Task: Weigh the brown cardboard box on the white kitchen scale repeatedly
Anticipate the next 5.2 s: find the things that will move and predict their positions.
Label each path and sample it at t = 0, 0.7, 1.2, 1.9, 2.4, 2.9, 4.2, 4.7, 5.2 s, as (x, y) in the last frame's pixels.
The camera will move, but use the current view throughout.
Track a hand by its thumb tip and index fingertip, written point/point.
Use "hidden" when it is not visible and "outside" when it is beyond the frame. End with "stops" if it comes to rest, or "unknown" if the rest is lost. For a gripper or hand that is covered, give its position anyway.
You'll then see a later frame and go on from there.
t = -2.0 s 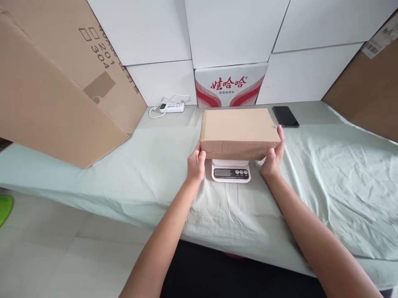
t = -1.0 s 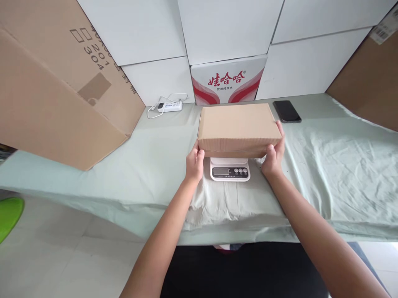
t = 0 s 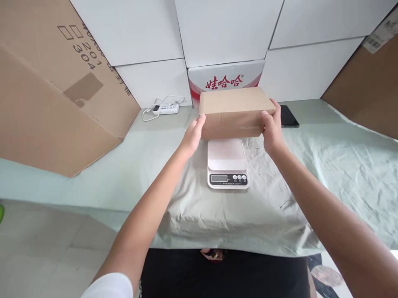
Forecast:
small brown cardboard box: (235, 113) (228, 116) (228, 116) (227, 109) (238, 129) (235, 136) (228, 117) stops
left hand: (200, 111)/(208, 116) (201, 120)/(205, 120) (200, 122)/(204, 121) (197, 118)/(203, 117) (200, 158)/(206, 146) (198, 158)/(202, 155) unknown

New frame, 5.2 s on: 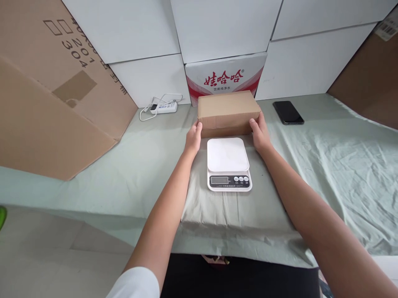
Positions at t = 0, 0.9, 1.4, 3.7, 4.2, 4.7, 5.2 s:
small brown cardboard box: (228, 113) (239, 135) (238, 137) (228, 116) (237, 120) (236, 136) (236, 135)
left hand: (200, 121)/(205, 121) (192, 160)/(202, 149) (187, 157)/(194, 141) (197, 121)/(203, 122) (190, 144)/(197, 130) (193, 156)/(200, 141) (192, 155)/(199, 141)
right hand: (250, 121)/(250, 106) (266, 167)/(286, 131) (282, 158)/(295, 129) (255, 123)/(253, 107) (275, 139)/(279, 108) (268, 155)/(276, 128) (270, 154)/(278, 128)

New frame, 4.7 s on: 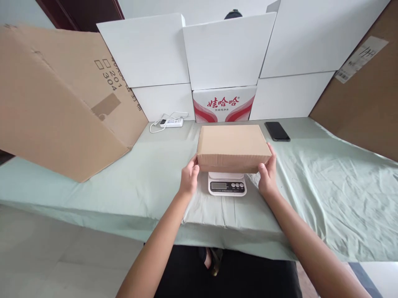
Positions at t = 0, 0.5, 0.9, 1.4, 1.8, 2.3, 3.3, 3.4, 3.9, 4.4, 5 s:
small brown cardboard box: (233, 148) (232, 148) (231, 147) (226, 120) (225, 132) (225, 132) (224, 132) (224, 131) (231, 146) (230, 148) (232, 144)
left hand: (197, 163)/(202, 152) (196, 162)/(201, 152) (196, 162)/(202, 152) (195, 132)/(200, 128) (200, 137)/(205, 136) (183, 134)/(186, 130) (198, 137)/(204, 136) (199, 137)/(204, 135) (193, 165)/(198, 152) (194, 166)/(199, 154) (195, 162)/(199, 149)
right hand: (257, 164)/(263, 143) (259, 164)/(265, 143) (257, 164)/(264, 142) (247, 132)/(255, 113) (241, 137)/(247, 124) (262, 135)/(267, 124) (240, 140)/(245, 125) (241, 139)/(246, 123) (242, 174)/(266, 143) (250, 167)/(264, 143) (258, 162)/(268, 136)

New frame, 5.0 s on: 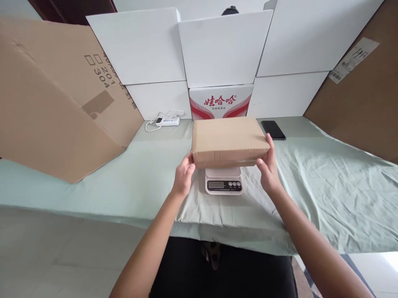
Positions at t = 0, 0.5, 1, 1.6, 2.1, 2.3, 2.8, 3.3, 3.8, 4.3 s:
small brown cardboard box: (229, 142) (224, 126) (224, 129) (224, 129) (224, 129) (224, 129) (234, 131) (232, 147) stops
left hand: (193, 161)/(197, 148) (197, 132)/(201, 130) (198, 133)/(202, 131) (199, 134)/(201, 131) (200, 133)/(204, 132) (200, 133)/(204, 131) (198, 147)/(202, 135) (197, 165)/(201, 152) (195, 165)/(200, 153) (194, 164)/(198, 152)
right hand: (256, 161)/(266, 134) (240, 133)/(247, 119) (239, 134)/(246, 120) (238, 134)/(245, 120) (239, 136)/(247, 121) (238, 136)/(245, 122) (254, 152)/(269, 125) (255, 175)/(266, 143) (258, 170)/(268, 142) (258, 170)/(267, 141)

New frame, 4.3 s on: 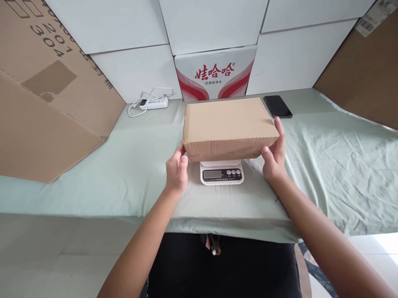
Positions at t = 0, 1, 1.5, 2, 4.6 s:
small brown cardboard box: (229, 130) (223, 97) (220, 109) stops
left hand: (184, 154)/(190, 139) (181, 112)/(190, 108) (187, 118)/(193, 118) unknown
right hand: (262, 156)/(274, 120) (254, 108)/(261, 80) (241, 115)/(248, 95) (240, 116)/(243, 97) (238, 114)/(243, 97)

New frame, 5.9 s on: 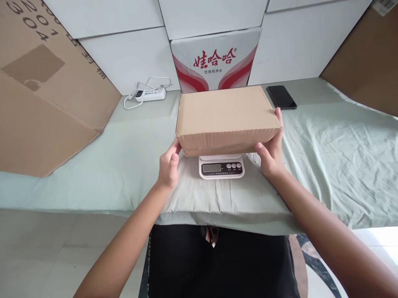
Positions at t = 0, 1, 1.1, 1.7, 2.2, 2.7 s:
small brown cardboard box: (226, 122) (229, 121) (229, 121) (229, 120) (228, 119) (224, 108)
left hand: (174, 151)/(186, 135) (165, 119)/(181, 117) (164, 117)/(182, 115) (173, 123)/(187, 113) (176, 118)/(182, 124) (166, 120)/(176, 117)
right hand: (254, 150)/(269, 107) (277, 95)/(265, 102) (282, 97)/(268, 102) (266, 107)/(258, 103) (269, 109)/(268, 110) (285, 103)/(263, 104)

